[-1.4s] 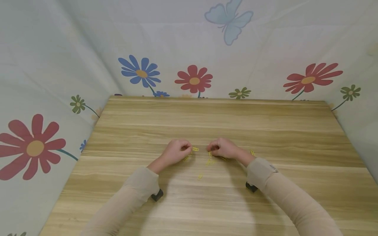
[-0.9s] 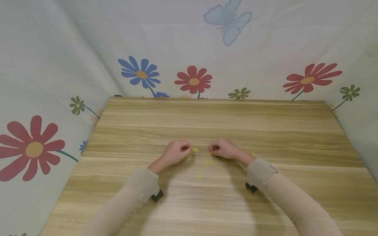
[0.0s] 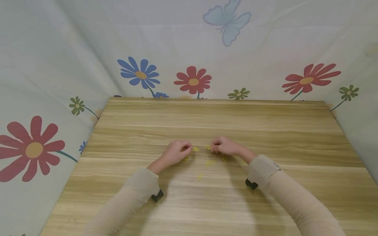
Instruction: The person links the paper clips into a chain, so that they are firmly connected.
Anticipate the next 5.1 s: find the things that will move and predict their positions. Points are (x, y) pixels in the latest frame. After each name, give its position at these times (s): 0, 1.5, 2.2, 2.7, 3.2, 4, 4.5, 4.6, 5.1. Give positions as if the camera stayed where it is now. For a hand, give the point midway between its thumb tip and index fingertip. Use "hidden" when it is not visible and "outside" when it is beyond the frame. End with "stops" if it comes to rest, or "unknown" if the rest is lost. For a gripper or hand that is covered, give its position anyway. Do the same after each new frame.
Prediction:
yellow paper clip: (209, 147) (206, 138) (205, 142) (202, 142) (202, 144) stops
left hand: (188, 149) (189, 146) (191, 143) (193, 144) stops
right hand: (208, 149) (206, 137) (203, 142) (202, 142) (202, 144) (203, 145) stops

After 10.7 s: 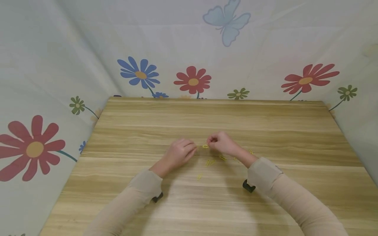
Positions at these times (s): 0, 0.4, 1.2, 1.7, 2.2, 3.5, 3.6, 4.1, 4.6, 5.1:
right hand: (204, 144) (203, 144) (202, 144) (201, 144) (201, 144) (218, 146) (220, 147) (229, 151) stops

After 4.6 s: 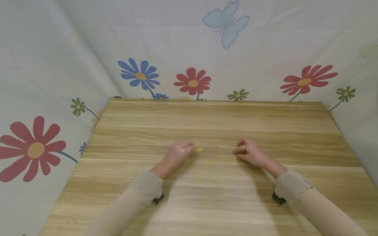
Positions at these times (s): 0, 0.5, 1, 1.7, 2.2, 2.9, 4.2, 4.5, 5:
yellow paper clip: (235, 157) (235, 158) (235, 157) (234, 153) (233, 150) (227, 144) (211, 145) (209, 147) (206, 147)
right hand: (230, 154) (230, 154) (231, 154) (231, 153) (231, 149) (224, 143) (211, 144) (208, 146) (205, 147)

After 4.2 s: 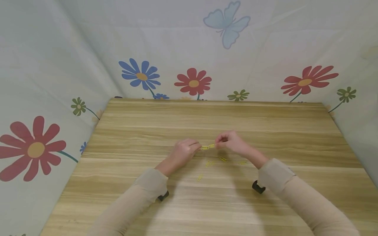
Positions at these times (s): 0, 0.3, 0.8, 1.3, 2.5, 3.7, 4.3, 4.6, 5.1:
right hand: (211, 145) (208, 146) (206, 147) (204, 148) (205, 148) (205, 147) (205, 146) (207, 145) (208, 143)

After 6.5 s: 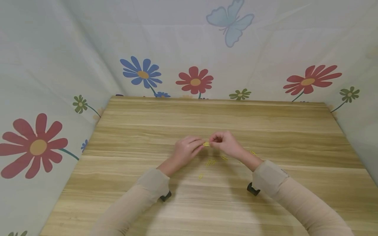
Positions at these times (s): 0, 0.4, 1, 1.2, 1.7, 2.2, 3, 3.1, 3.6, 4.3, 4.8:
right hand: (205, 143) (206, 145) (206, 144) (210, 143) (219, 152) (221, 158) stops

